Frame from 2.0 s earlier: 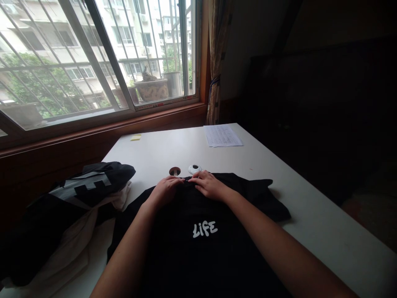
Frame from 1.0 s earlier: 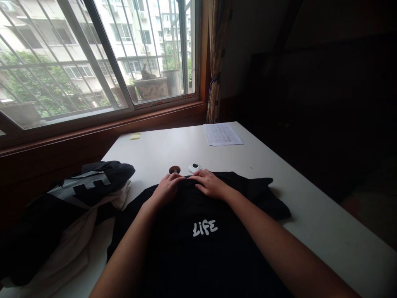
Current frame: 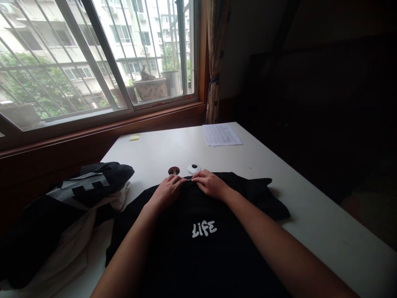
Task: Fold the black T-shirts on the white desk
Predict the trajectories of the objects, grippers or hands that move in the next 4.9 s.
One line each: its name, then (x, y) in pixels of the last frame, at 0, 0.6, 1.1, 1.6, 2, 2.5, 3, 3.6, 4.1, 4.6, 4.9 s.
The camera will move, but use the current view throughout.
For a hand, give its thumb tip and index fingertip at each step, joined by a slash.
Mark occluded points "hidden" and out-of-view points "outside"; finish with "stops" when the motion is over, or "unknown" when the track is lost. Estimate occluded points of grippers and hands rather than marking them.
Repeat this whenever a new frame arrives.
right hand: (197, 183)/(191, 182) (199, 183)/(192, 183) (197, 184)/(190, 181) (198, 184)/(192, 183) (198, 184)/(193, 182) (198, 184)/(194, 182) (198, 184)/(193, 183) (199, 186)/(191, 183) (197, 187)/(190, 180) (229, 175)/(224, 172) (256, 185)/(263, 187)

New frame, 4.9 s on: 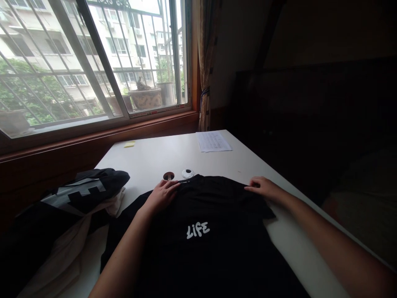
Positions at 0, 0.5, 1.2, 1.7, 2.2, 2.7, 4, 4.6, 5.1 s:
black T-shirt with small white Life logo: (200, 249) (200, 249) (200, 250) (198, 248) (198, 245) stops
left hand: (176, 193)/(182, 184) (179, 192)/(184, 182) (178, 190)/(183, 180) (178, 186)/(182, 177) (177, 186)/(182, 175) (170, 182)/(170, 178) (166, 177)/(166, 176) (165, 177)/(166, 172) (165, 176)/(166, 172)
right hand: (244, 187)/(251, 189) (252, 179)/(256, 181) (263, 190)/(263, 175) (225, 185)/(220, 179) (219, 175)/(222, 175) (216, 172)/(216, 170) (223, 164)/(222, 161) (242, 190)/(238, 180) (251, 185)/(259, 185)

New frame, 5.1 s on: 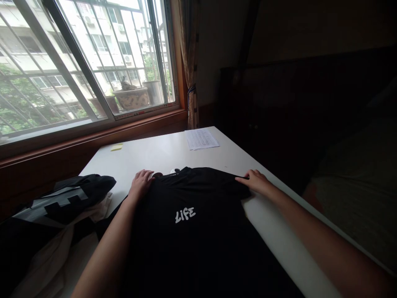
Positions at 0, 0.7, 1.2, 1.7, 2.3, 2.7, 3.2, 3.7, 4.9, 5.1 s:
left hand: (153, 177)/(154, 173) (167, 174)/(171, 171) (192, 186)/(196, 182) (206, 185)/(205, 172) (209, 175)/(206, 168) (207, 171)/(209, 164) (215, 171)/(213, 163) (213, 169)/(210, 164) (102, 229)/(93, 223) (103, 230)/(94, 224)
right hand: (237, 179)/(244, 178) (233, 166)/(233, 159) (213, 191)/(208, 180) (238, 207)/(231, 200) (245, 205)/(239, 206) (246, 205)/(241, 207) (246, 207)/(236, 207) (244, 211)/(240, 213) (208, 218)/(198, 217) (183, 224)/(176, 225)

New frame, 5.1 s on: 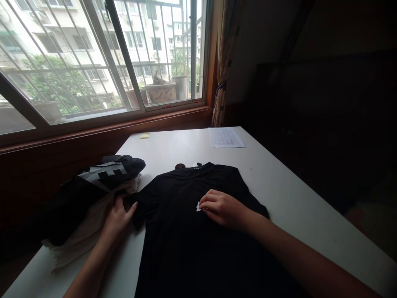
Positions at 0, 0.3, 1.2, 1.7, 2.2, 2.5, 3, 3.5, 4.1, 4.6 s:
left hand: (136, 201)/(128, 195) (136, 203)/(129, 195) (136, 203)/(127, 193) (138, 204)/(124, 188) (143, 207)/(129, 188) (140, 209)/(132, 192) (145, 220)/(153, 207) (152, 225)/(165, 214) (158, 229)/(173, 223) (154, 226)/(162, 206)
right hand: (206, 211)/(200, 211) (175, 199)/(173, 200) (137, 195)/(132, 193) (141, 182)/(139, 182) (150, 176)/(148, 175) (152, 174)/(150, 172) (158, 181)/(159, 181) (156, 190)/(155, 181) (174, 186)/(163, 176) (176, 188)/(166, 174)

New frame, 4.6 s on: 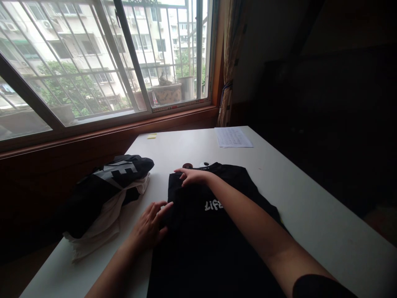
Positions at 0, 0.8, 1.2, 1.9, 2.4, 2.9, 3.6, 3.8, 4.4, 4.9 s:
black T-shirt with small white Life logo: (213, 233) (212, 232) (212, 231) (211, 230) (211, 231) (214, 231) (213, 233) (213, 233) (209, 218) (208, 207)
left hand: (164, 223)/(172, 204) (158, 223)/(166, 221) (154, 226)/(160, 226) (164, 219)/(174, 206) (163, 221)/(173, 208) (167, 213)/(173, 206) (169, 178)/(168, 169) (170, 178)/(168, 171) (166, 166)/(166, 163) (171, 157)/(172, 152)
right hand: (184, 187)/(174, 173) (174, 180)/(170, 170) (169, 176)/(165, 171) (166, 176)/(164, 171) (177, 172)/(173, 169) (227, 162)/(222, 160) (238, 170)/(240, 166) (238, 170)/(241, 169) (234, 156)/(234, 153) (230, 151)/(228, 149)

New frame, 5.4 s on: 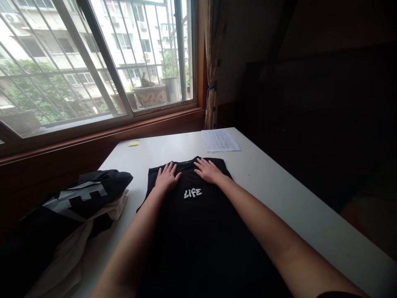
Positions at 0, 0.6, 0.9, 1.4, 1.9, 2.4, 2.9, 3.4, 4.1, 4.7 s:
black T-shirt with small white Life logo: (196, 225) (197, 225) (197, 228) (199, 247) (203, 258) (204, 267) (198, 285) (193, 274) (192, 271) (191, 250)
left hand: (181, 173)/(177, 165) (180, 171)/(176, 164) (181, 177)/(181, 168) (170, 262)/(175, 236) outside/(136, 288) outside outside outside outside outside
right hand: (195, 171)/(194, 163) (194, 169)/(195, 162) (193, 177)/(192, 169) (216, 253)/(206, 223) (287, 282)/(277, 244) outside/(283, 294) (241, 274)/(231, 274) (227, 265)/(215, 260) (219, 220)/(214, 217) (215, 163)/(217, 157)

